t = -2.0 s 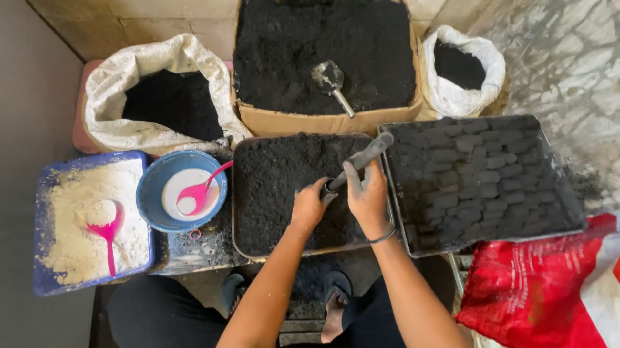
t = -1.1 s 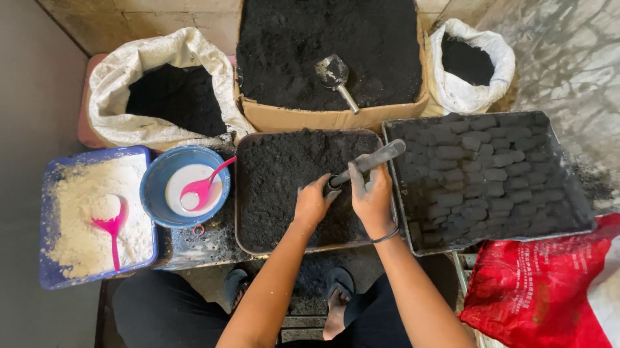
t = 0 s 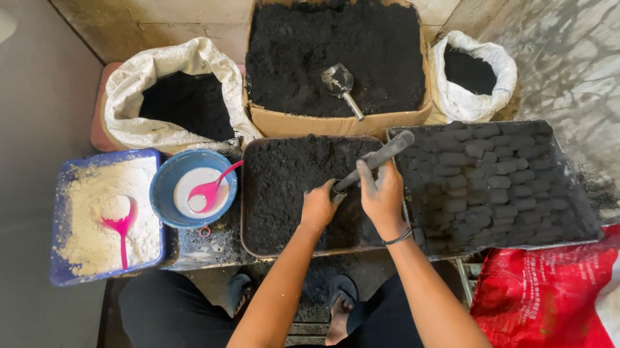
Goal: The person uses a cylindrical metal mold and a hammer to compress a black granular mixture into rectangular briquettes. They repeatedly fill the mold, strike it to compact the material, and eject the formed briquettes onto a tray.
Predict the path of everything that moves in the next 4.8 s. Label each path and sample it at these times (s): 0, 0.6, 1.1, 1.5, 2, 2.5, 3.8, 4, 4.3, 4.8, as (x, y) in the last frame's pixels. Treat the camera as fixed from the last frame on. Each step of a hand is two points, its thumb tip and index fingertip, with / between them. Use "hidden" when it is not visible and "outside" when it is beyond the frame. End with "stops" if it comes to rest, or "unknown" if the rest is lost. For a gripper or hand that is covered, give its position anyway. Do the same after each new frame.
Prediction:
dark gray tamping rod: (375, 160) (368, 160) (372, 163) (383, 153) (360, 161) (358, 162) (363, 161) (367, 160) (375, 166) (364, 172)
right hand: (366, 161)/(365, 161) (357, 161)/(360, 161) (361, 165)/(362, 166) (374, 153)/(375, 152) (346, 164)/(349, 166) (349, 163)/(348, 169) (352, 162)/(353, 164) (357, 161)/(359, 164) (363, 165)/(365, 164) (351, 172)/(355, 174)

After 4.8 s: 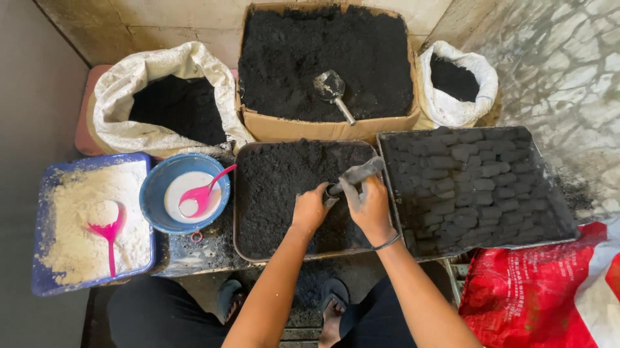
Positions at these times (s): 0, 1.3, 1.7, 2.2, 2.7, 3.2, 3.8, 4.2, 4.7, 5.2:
dark gray tamping rod: (357, 175) (363, 187) (367, 177) (364, 160) (379, 161) (360, 161) (362, 159) (375, 153) (357, 155) (357, 160)
right hand: (345, 175)/(348, 177) (351, 182)/(353, 183) (356, 176)/(359, 172) (354, 164)/(355, 158) (371, 161)/(373, 152) (352, 160)/(352, 157) (353, 161)/(353, 162) (369, 152)/(365, 152) (350, 156)/(351, 151) (346, 161)/(347, 162)

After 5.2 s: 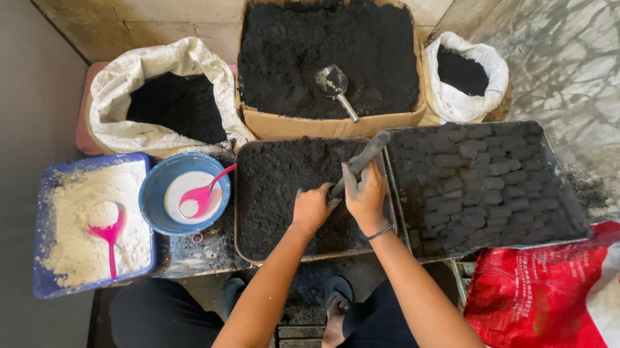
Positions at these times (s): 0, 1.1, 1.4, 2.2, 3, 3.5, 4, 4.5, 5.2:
dark gray tamping rod: (361, 161) (358, 171) (361, 171) (362, 164) (358, 167) (367, 170) (356, 173) (366, 171) (372, 170)
right hand: (350, 163)/(350, 163) (345, 172)/(350, 171) (349, 173)/(352, 170) (347, 163)/(358, 159) (345, 167)/(349, 165) (340, 182)/(346, 181) (334, 184)/(340, 182) (340, 182)/(344, 185) (341, 181)/(345, 182)

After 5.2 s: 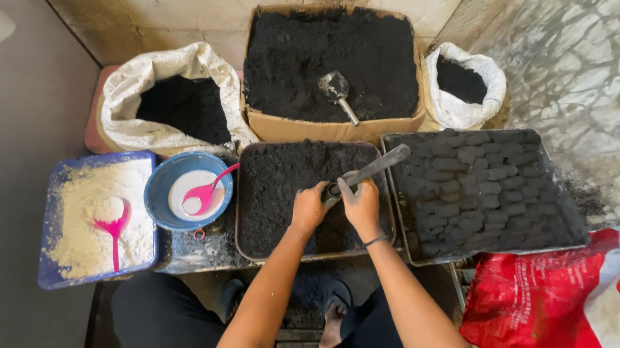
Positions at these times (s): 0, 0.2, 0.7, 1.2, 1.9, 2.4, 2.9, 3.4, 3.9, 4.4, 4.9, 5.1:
dark gray tamping rod: (370, 169) (375, 170) (371, 167) (379, 155) (369, 167) (380, 158) (357, 162) (364, 163) (353, 164) (354, 165) (367, 168) (350, 177)
right hand: (340, 180)/(343, 180) (342, 181)/(347, 181) (341, 179)/(346, 180) (349, 168)/(354, 172) (339, 180)/(343, 181) (348, 169)/(353, 171) (334, 178)/(339, 182) (337, 179)/(342, 182) (331, 181)/(337, 181) (334, 181)/(338, 183) (340, 179)/(343, 180) (330, 188)/(334, 185)

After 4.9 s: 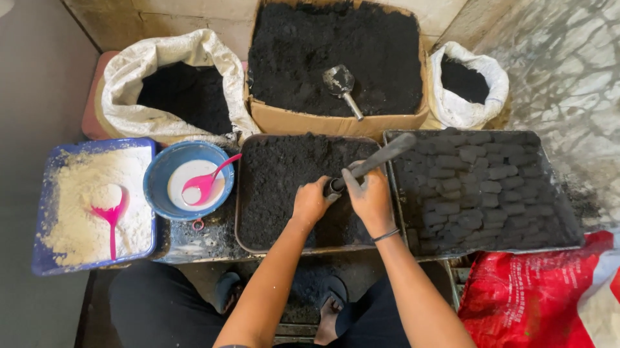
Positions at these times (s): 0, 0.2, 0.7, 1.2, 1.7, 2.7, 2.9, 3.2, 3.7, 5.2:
dark gray tamping rod: (373, 161) (355, 170) (365, 169) (369, 158) (369, 155) (365, 162) (357, 170) (367, 162) (383, 158) (361, 154)
right hand: (345, 172)/(348, 172) (334, 181)/(338, 178) (339, 180)/(341, 178) (343, 170)/(350, 171) (346, 168)/(350, 176) (339, 176)/(345, 173) (335, 182)/(339, 179) (342, 172)/(346, 173) (354, 168)/(359, 167) (337, 169)/(344, 173)

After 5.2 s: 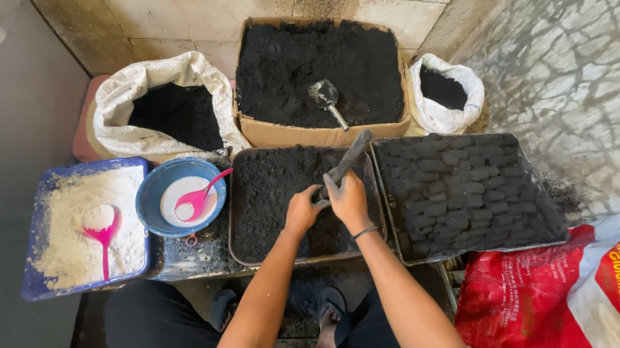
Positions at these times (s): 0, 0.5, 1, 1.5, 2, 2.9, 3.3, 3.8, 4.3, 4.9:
dark gray tamping rod: (347, 162) (349, 165) (349, 167) (335, 167) (346, 156) (345, 149) (345, 158) (356, 162) (354, 165) (348, 165)

